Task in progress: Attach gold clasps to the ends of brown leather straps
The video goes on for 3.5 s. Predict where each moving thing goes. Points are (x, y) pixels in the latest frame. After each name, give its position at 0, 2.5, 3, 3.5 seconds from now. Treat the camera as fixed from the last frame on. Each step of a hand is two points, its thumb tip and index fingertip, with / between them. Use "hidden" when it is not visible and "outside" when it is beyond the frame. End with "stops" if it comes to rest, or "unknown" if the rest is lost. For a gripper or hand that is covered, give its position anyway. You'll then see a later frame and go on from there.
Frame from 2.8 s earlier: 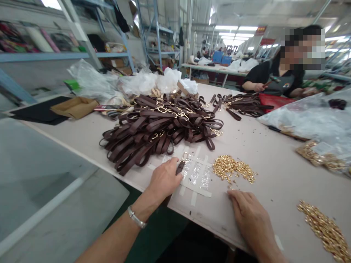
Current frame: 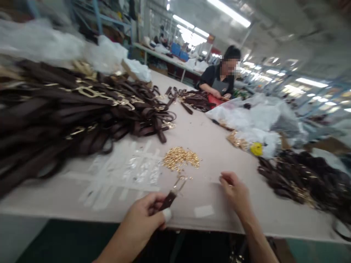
left hand: (171, 218)/(171, 207) (97, 157)/(103, 149) unknown
right hand: (218, 181)/(217, 177) (203, 199)/(199, 191) unknown

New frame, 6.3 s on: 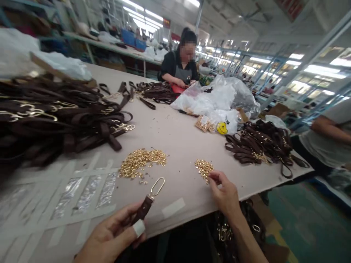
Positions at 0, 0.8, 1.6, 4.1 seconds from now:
brown leather strap with gold clasp: (143, 210) (140, 210) (134, 217) hidden
left hand: (147, 221)/(146, 206) (142, 220)/(147, 209) (130, 227)/(141, 212) (89, 138)/(88, 128)
right hand: (212, 179)/(210, 176) (198, 171)/(197, 168) (147, 217)/(149, 212) (175, 197)/(173, 190)

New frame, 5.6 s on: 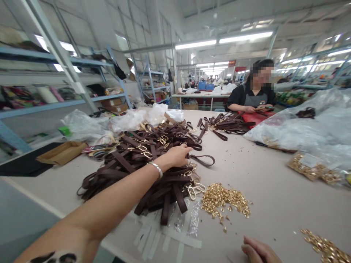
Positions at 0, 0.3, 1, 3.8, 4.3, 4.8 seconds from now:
bunch of brown leather straps: (189, 157) (194, 160) (175, 170) hidden hidden hidden
left hand: (188, 160)/(192, 151) (197, 161)/(197, 157) (168, 171)/(176, 168) unknown

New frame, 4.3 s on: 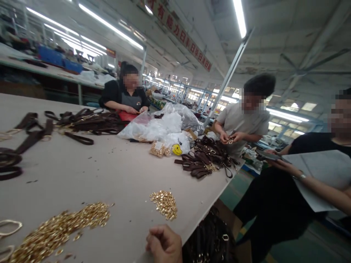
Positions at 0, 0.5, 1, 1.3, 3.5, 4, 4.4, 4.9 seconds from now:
right hand: (149, 236)/(147, 236) outside outside outside (128, 234)/(127, 229) outside outside (148, 224)/(157, 212)

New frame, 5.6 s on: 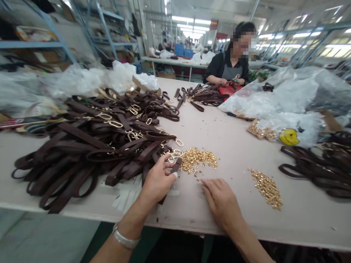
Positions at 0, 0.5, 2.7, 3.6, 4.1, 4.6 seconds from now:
brown leather strap with gold clasp: (172, 174) (176, 202) (201, 195) (203, 203) (211, 208) hidden
brown leather strap with gold clasp: hidden hidden hidden (155, 140) (155, 140) (168, 138)
left hand: (174, 176)/(171, 156) (180, 190)/(183, 181) (212, 202)/(211, 197) (198, 212)/(208, 208) (197, 203)/(201, 200) (170, 136)/(172, 137)
right hand: (206, 188)/(201, 182) (200, 184)/(198, 186) (245, 170)/(242, 170) (210, 208)/(212, 206) (221, 202)/(225, 189) (346, 172)/(338, 168)

